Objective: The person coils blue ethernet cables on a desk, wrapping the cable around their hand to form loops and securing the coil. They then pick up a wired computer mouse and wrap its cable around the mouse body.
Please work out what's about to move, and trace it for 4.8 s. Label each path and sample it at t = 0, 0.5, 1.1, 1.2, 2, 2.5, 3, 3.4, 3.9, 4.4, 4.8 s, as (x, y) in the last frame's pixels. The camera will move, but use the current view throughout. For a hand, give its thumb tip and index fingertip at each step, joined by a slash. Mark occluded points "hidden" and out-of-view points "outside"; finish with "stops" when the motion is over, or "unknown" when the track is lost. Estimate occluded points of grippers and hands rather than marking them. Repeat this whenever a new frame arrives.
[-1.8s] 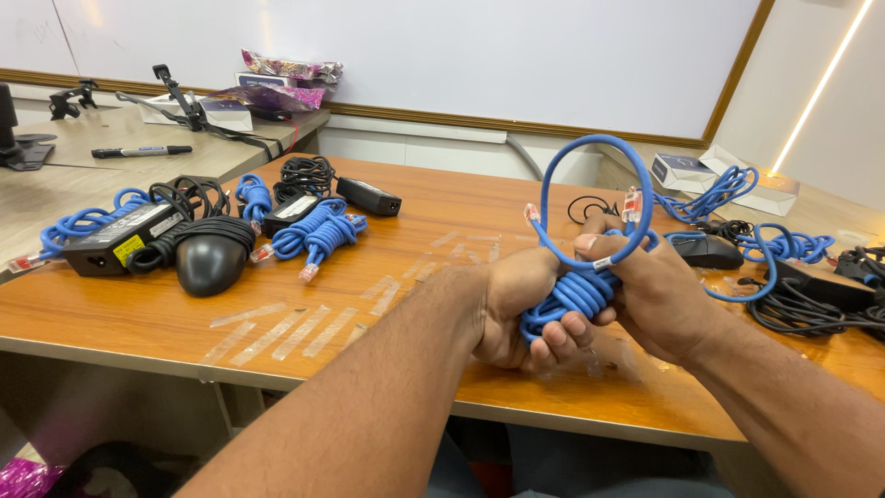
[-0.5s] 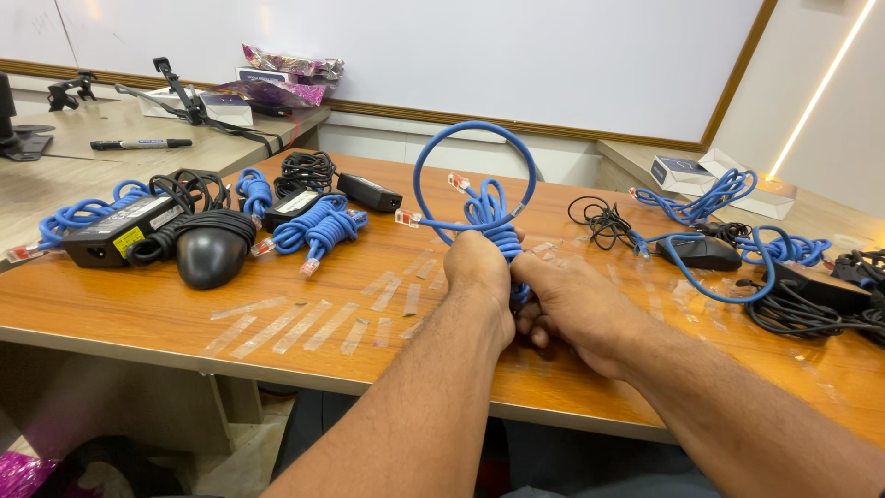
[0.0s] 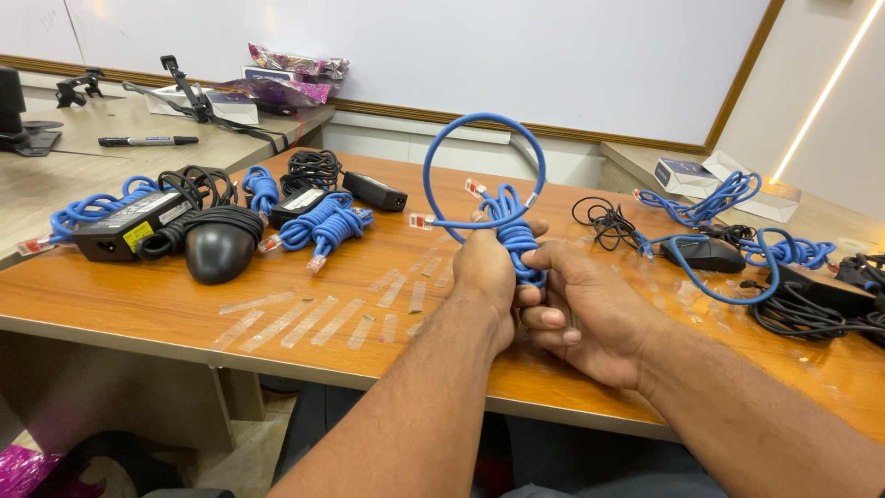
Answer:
coiled blue ethernet cable: (514, 238) (523, 237) (515, 238) (513, 235) (546, 228) (581, 252) (505, 250) (465, 240) (510, 232) (519, 237) (569, 271)
left hand: (488, 219)/(541, 228) (485, 199)/(532, 232) (490, 220)/(522, 229) (495, 221)/(522, 225) (533, 202)/(528, 248) (568, 261)/(554, 283) (485, 215)/(519, 258) (428, 210)/(476, 233) (469, 197)/(522, 224) (499, 211)/(537, 226) (566, 235)/(571, 284)
right hand: (528, 256)/(529, 273) (537, 252)/(551, 274) (527, 262)/(530, 271) (530, 259)/(536, 269) (559, 237)/(523, 263) (597, 192)/(575, 218) (548, 263)/(538, 276) (483, 269)/(468, 286) (529, 251)/(522, 247) (539, 262)/(532, 268) (574, 231)/(564, 204)

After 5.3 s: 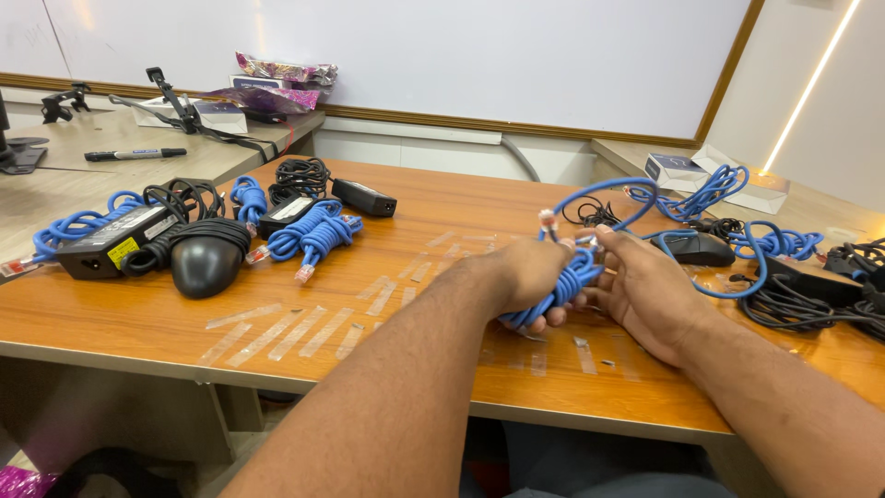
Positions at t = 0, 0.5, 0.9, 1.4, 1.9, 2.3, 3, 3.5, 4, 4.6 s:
coiled blue ethernet cable: (570, 281) (549, 278) (573, 276) (580, 273) (570, 275) (563, 273) (562, 268) (584, 280) (586, 278) (606, 197)
left hand: (571, 241)/(575, 300) (539, 226)/(550, 279) (542, 227)/(581, 262) (549, 233)/(573, 277) (542, 221)/(551, 276) (547, 234)/(579, 280) (541, 233)/(575, 273) (558, 231)/(522, 234) (517, 211)/(481, 217) (541, 213)/(531, 256)
right hand: (602, 226)/(571, 236) (552, 240)/(537, 280) (586, 235)/(564, 252) (594, 226)/(578, 234) (569, 222)/(566, 240) (581, 212)/(574, 230) (554, 264)/(555, 278) (571, 261)/(566, 263) (578, 242)/(572, 261) (627, 165)/(612, 181)

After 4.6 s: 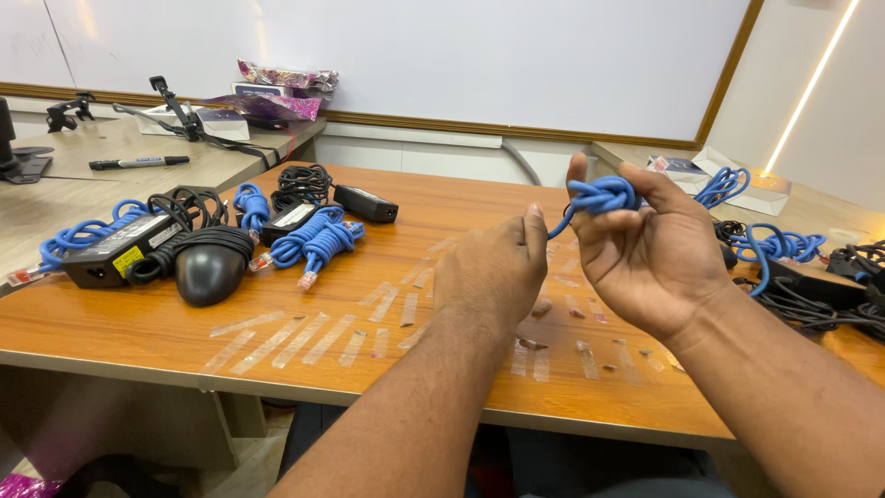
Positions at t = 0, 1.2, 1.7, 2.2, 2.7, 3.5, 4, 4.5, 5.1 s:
coiled blue ethernet cable: (604, 196) (582, 260) (567, 269) (563, 266) (562, 278) (575, 305) (560, 305) (554, 307) (561, 297)
left hand: (540, 213)/(531, 255) (554, 263)/(540, 274) (533, 248)/(532, 267) (527, 235)/(519, 256) (521, 233)/(518, 259) (549, 243)/(532, 269) (541, 246)/(522, 266) (531, 260)/(520, 307) (524, 279)/(544, 299)
right hand: (624, 164)/(610, 181) (569, 246)/(585, 252) (555, 253)/(565, 254) (556, 255)/(552, 261) (564, 256)/(546, 268) (602, 265)/(573, 317) (568, 354)/(588, 355) (552, 335)/(560, 323) (551, 335)/(528, 296)

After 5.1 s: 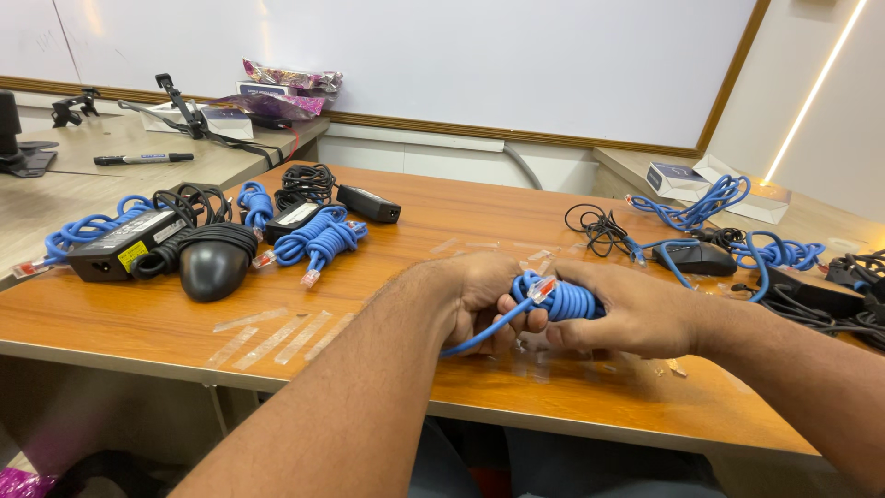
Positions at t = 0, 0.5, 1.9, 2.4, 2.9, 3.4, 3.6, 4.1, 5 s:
coiled blue ethernet cable: (564, 300) (555, 275) (544, 277) (555, 295) (551, 301) (552, 297) (550, 300) (555, 309) (568, 277)
left hand: (528, 282)/(547, 301) (546, 261)/(548, 298) (524, 288)/(517, 275) (539, 292)/(528, 273) (550, 265)/(533, 263) (549, 263)/(525, 274) (553, 267)/(528, 279) (551, 272)/(538, 300) (549, 245)/(530, 286)
right hand: (554, 338)/(532, 298) (551, 285)/(539, 268) (546, 258)/(544, 290) (543, 265)/(549, 299) (554, 269)/(540, 316) (537, 299)/(533, 301) (532, 312)/(526, 303) (537, 320)/(538, 306) (567, 280)/(551, 275)

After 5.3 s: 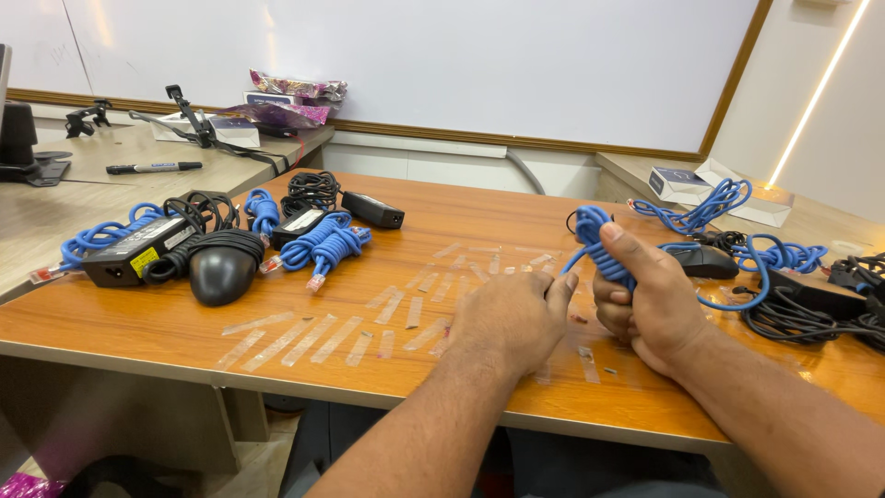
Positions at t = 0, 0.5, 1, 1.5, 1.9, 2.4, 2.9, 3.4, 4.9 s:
coiled blue ethernet cable: (603, 249) (571, 253) (568, 258) (566, 288) (564, 270) (554, 255) (560, 254) (564, 260) (600, 267)
left hand: (566, 278)/(547, 306) (563, 281)/(545, 298) (583, 317)/(558, 319) (592, 310)/(572, 309) (533, 287)/(541, 287) (562, 276)/(564, 275) (592, 292)/(570, 293) (550, 256)/(530, 278) (572, 320)/(577, 308)
right hand: (612, 228)/(608, 266) (569, 239)/(574, 266) (562, 237)/(563, 268) (554, 282)/(537, 288) (563, 245)/(566, 286) (554, 229)/(577, 289) (560, 220)/(570, 277) (567, 221)/(566, 270) (597, 231)/(596, 259)

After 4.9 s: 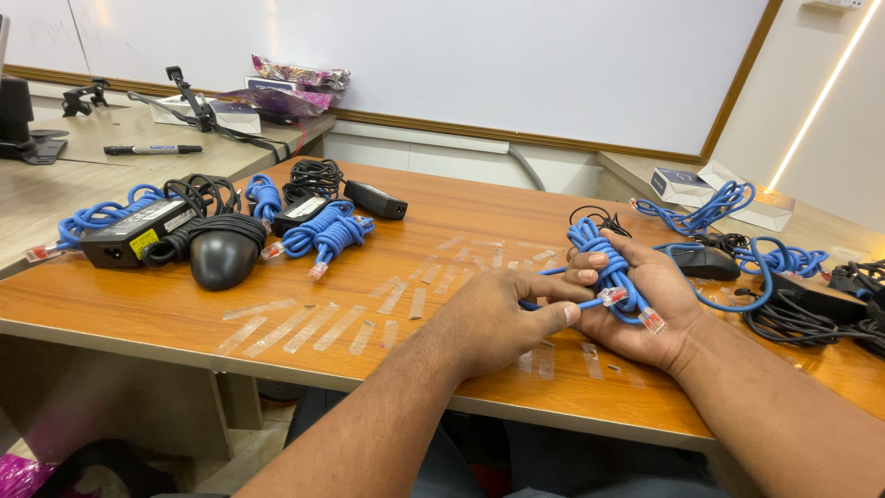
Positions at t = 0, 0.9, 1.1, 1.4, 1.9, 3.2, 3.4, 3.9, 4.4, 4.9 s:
left hand: (576, 314)/(581, 303) (589, 309)/(575, 309) (582, 310)/(582, 311) (611, 300)/(601, 309) (599, 304)/(590, 310) (593, 311)/(589, 292) (585, 316)/(584, 278) (596, 313)/(590, 292) (640, 321)/(595, 307) (591, 281)/(574, 292)
right hand: (602, 227)/(601, 254) (594, 225)/(574, 259) (594, 229)/(572, 264) (607, 222)/(586, 243) (601, 219)/(592, 254) (602, 221)/(581, 250) (599, 227)/(584, 256) (601, 228)/(580, 258) (605, 237)/(587, 267) (601, 242)/(566, 264)

